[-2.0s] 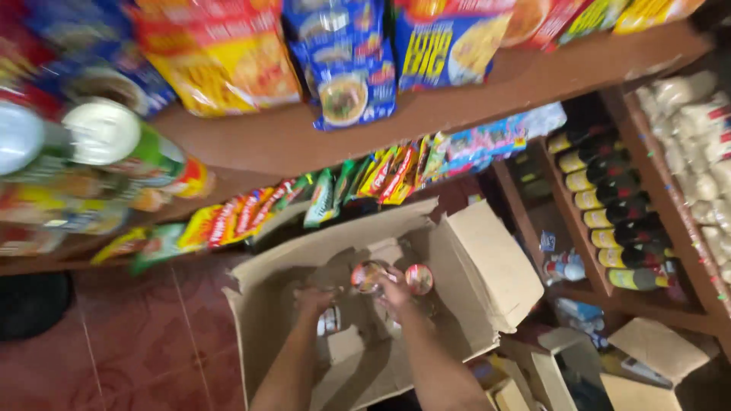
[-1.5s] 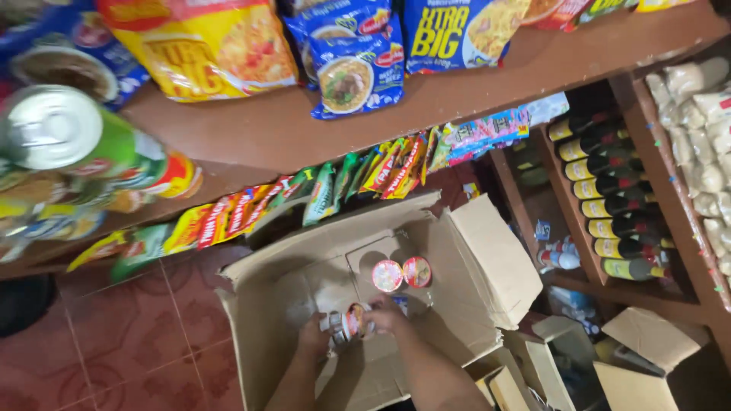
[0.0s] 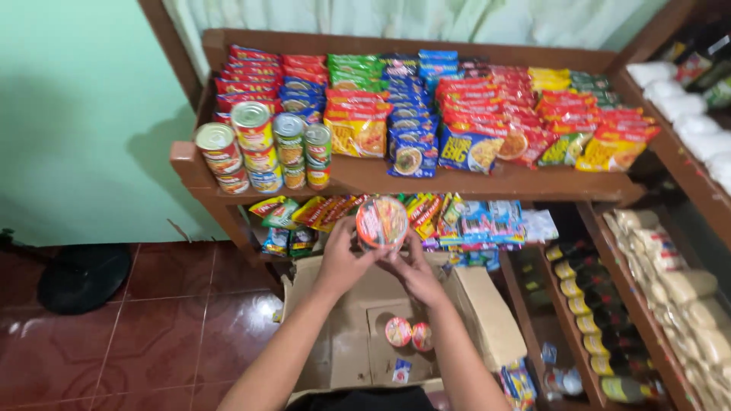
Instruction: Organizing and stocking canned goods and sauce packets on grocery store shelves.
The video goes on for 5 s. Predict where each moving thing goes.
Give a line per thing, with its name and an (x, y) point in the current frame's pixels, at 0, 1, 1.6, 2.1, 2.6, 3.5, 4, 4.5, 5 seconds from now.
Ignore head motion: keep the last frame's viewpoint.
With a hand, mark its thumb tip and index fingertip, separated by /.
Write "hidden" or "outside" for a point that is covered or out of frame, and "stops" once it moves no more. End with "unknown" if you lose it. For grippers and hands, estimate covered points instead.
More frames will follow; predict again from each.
pair of dark orange-lidded noodle cups: (382, 225) (391, 207) (474, 340) outside outside outside outside outside outside
left hand: (386, 253)/(368, 218) (397, 237)/(372, 208) (458, 369)/(455, 318) outside/(573, 387) outside outside outside outside outside
right hand: (395, 252)/(402, 226) (383, 238)/(404, 205) (441, 357)/(485, 333) outside outside outside outside outside outside

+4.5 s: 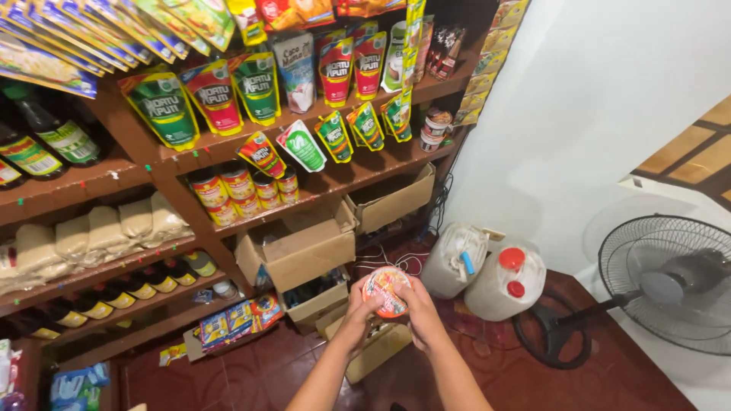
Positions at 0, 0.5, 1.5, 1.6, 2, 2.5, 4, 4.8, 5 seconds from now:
pair of dark orange-lidded noodle cups: (386, 292) (426, 259) (438, 167) (443, 156) (443, 129) (434, 127) (431, 118) (436, 128) (436, 128)
left hand: (378, 298)/(373, 276) (418, 258)/(412, 243) (434, 164)/(428, 163) (439, 152)/(434, 153) (439, 122)/(439, 127) (434, 122)/(428, 130) (429, 110)/(429, 123) (483, 166)/(475, 178) (499, 124)/(495, 128)
right hand: (399, 285)/(392, 277) (444, 254)/(434, 246) (452, 161)/(444, 163) (457, 149)/(448, 152) (454, 121)/(444, 127) (451, 123)/(442, 131) (460, 102)/(450, 119) (462, 177)/(447, 183) (472, 171)/(454, 179)

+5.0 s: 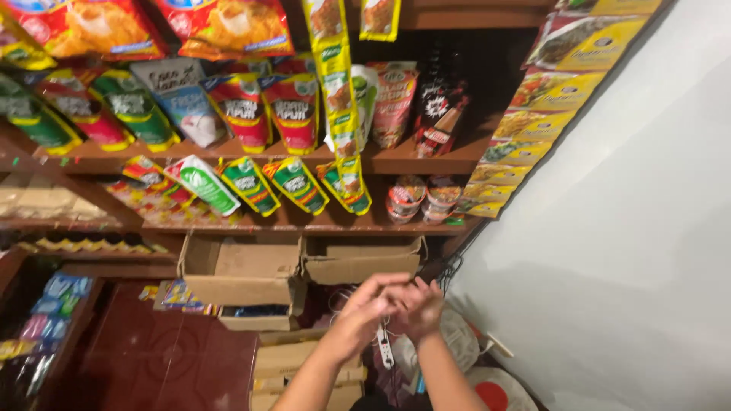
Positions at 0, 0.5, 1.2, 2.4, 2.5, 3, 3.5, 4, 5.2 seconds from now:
left hand: (386, 300)/(410, 285) (292, 383)/(283, 358) (238, 384)/(246, 366) outside outside outside outside outside outside
right hand: (433, 283)/(415, 277) (485, 281)/(452, 264) (236, 388)/(230, 367) outside outside outside outside outside outside

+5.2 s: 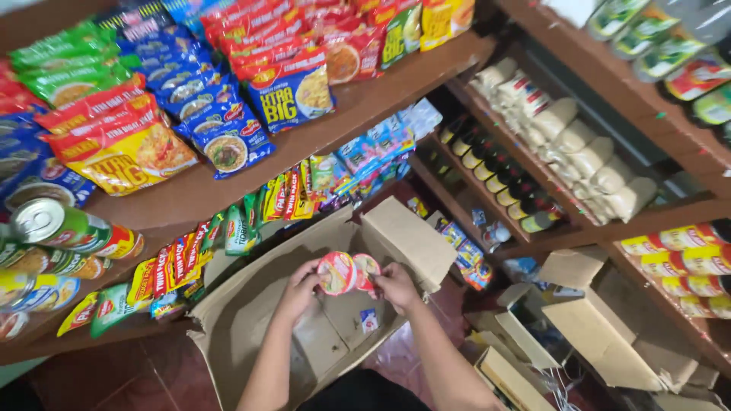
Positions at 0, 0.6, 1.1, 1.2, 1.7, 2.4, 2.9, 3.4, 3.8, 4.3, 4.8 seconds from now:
pair of red Nissin noodle cups: (347, 273) (472, 314) outside outside outside outside outside outside outside outside outside
left hand: (323, 276)/(328, 265) (461, 304)/(473, 288) outside/(682, 410) outside outside outside outside outside outside outside outside
right hand: (374, 275)/(379, 274) (482, 342)/(503, 323) outside outside outside outside outside outside outside outside outside

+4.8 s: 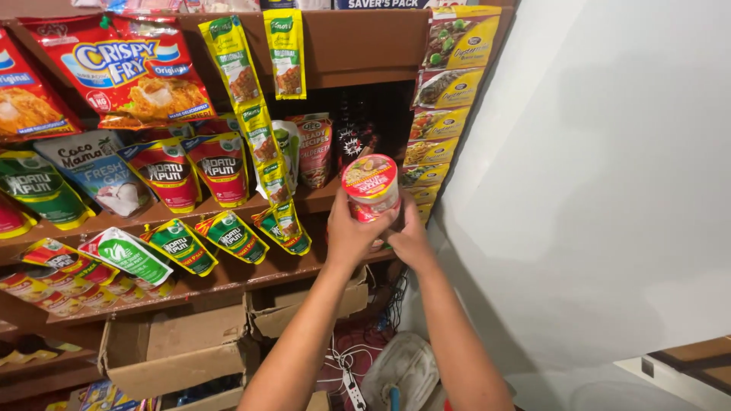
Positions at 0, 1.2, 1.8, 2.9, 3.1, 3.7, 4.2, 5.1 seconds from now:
pair of red Nissin noodle cups: (371, 190) (421, 173) (429, 165) (425, 150) (425, 150) (423, 148) (433, 162) (433, 162)
left hand: (393, 212)/(360, 182) (440, 195)/(404, 168) (445, 187)/(410, 158) (424, 196)/(400, 174) (422, 198)/(400, 178) (419, 204)/(405, 183) (388, 289)/(375, 271) outside
right hand: (372, 226)/(391, 187) (432, 208)/(447, 183) (438, 195)/(456, 170) (413, 179)/(452, 156) (412, 179)/(449, 159) (411, 178)/(445, 157) (385, 296)/(375, 278) outside/(303, 387)

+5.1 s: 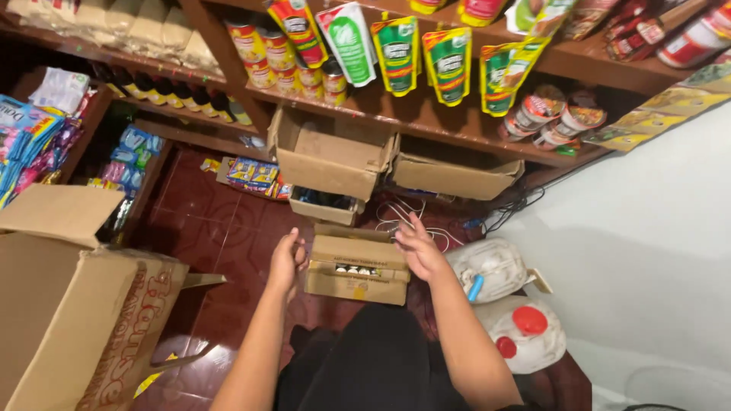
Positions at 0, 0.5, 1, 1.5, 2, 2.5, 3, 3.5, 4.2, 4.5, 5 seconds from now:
large open cardboard box: (74, 314) (74, 314) (74, 314) (74, 314) (76, 360) (134, 323) (209, 319) (271, 327) (358, 338) (389, 364) (399, 360)
left hand: (292, 229)/(303, 239) (153, 348)/(168, 352) outside outside outside outside outside/(21, 391) (144, 357)/(151, 332) (272, 313)/(273, 304) (320, 316)/(333, 303) (358, 301)/(367, 293)
right hand: (402, 233)/(410, 214) (235, 315)/(228, 313) (69, 377)/(71, 372) outside (34, 298)/(39, 282) (124, 294)/(131, 279) (247, 351)/(256, 347) (308, 393)/(312, 389) outside outside outside

